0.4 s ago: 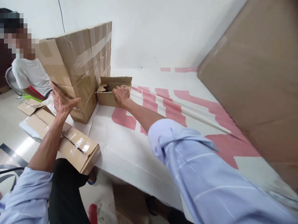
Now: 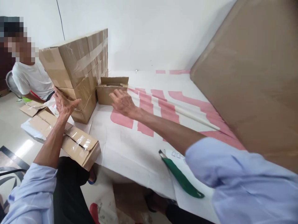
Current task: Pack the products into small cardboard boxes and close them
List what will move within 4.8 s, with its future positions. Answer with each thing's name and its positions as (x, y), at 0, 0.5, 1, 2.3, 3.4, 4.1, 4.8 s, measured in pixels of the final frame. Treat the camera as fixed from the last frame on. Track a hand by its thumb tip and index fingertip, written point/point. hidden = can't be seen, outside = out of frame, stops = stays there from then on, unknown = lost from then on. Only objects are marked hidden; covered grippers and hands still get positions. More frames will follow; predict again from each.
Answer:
small taped cardboard box: (80, 146) (80, 146) (80, 146) (104, 146) (130, 167) (135, 183) (136, 174)
green utility knife: (182, 177) (182, 177) (179, 174) (192, 193) hidden hidden hidden
right hand: (113, 102)/(110, 98) (150, 170)/(143, 162) (192, 195)/(187, 186) (181, 178)/(184, 171) (184, 180)/(180, 171) (147, 198)/(138, 179) (142, 194)/(136, 172)

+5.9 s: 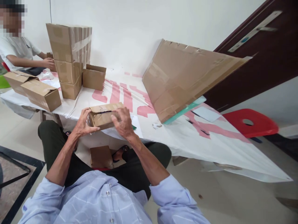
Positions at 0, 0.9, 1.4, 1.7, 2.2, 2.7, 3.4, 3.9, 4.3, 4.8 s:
green utility knife: (134, 128) (124, 112) (111, 116) (106, 114) (131, 105) (132, 119) (136, 123) stops
left hand: (99, 130)/(94, 112) (93, 124)/(89, 111) (92, 126)/(89, 112) (93, 126)/(89, 112) (91, 124)/(88, 109) (90, 124)/(86, 103) (91, 129)/(89, 104) (90, 129)/(90, 106) (91, 130)/(90, 106) (93, 131)/(92, 107)
right hand: (114, 115)/(112, 112) (124, 115)/(122, 115) (115, 119)/(112, 116) (109, 115)/(109, 114) (129, 106)/(134, 106) (132, 119)/(133, 120) (104, 120)/(102, 110) (98, 122)/(100, 124) (94, 117)/(95, 120) (107, 121)/(108, 118)

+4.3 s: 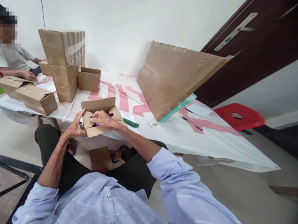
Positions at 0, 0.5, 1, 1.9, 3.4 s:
purple packet: (97, 121) (100, 120) (101, 121) (102, 113) (92, 93)
left hand: (89, 132)/(87, 108) (90, 133)/(89, 109) (90, 133)/(90, 109) (89, 128)/(88, 104) (88, 92)/(86, 99)
right hand: (91, 120)/(92, 122) (105, 123)/(105, 120) (106, 120)/(104, 119) (104, 109)/(104, 111) (100, 89)/(97, 93)

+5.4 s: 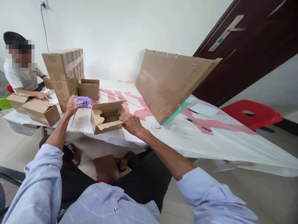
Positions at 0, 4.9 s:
small taped cardboard box: (109, 118) (94, 91)
small cardboard box with ragged flaps: (106, 168) (104, 151)
left hand: (83, 105)/(78, 99) (97, 146)/(91, 147)
right hand: (123, 122)/(121, 124) (113, 149)/(113, 149)

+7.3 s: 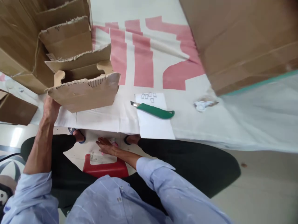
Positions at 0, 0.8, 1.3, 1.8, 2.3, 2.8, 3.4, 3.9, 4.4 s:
small cardboard box with ragged flaps: (85, 84) (88, 86) (95, 89) (91, 91) (81, 96) (82, 93) (75, 101) stops
pink wet wipes pack: (111, 143) (114, 144) (116, 145) (120, 126) (99, 150) (99, 150) (120, 132) (94, 163) (53, 49)
left hand: (51, 87)/(61, 89) (60, 103)/(64, 93) (79, 120)/(66, 90) (84, 121)/(62, 91) (86, 122)/(60, 92) (75, 121)/(58, 97) (67, 122)/(56, 109) (88, 151)/(76, 97) (46, 53)/(57, 62)

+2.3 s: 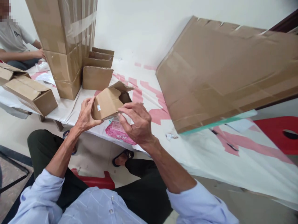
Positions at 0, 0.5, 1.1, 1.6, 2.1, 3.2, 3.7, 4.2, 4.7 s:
small cardboard box with ragged flaps: (111, 102) (103, 103) (106, 104) (106, 104) (106, 104) (115, 112) (116, 103) (109, 93) (101, 89)
pink wet wipes pack: (119, 132) (119, 132) (128, 132) (137, 117) (129, 79) (101, 81) (101, 79) (102, 77) hidden
left hand: (102, 122)/(96, 96) (91, 121)/(83, 100) (96, 115)/(91, 104) (117, 128)/(115, 100) (117, 77)/(107, 81) (100, 83)/(93, 78) unknown
right hand: (120, 114)/(116, 112) (128, 111)/(125, 107) (124, 135)/(125, 124) (160, 109)/(128, 110) (146, 74)/(129, 79) (117, 125)/(115, 110) (119, 112)/(120, 104) (111, 98)/(114, 86) (114, 109)/(114, 104)

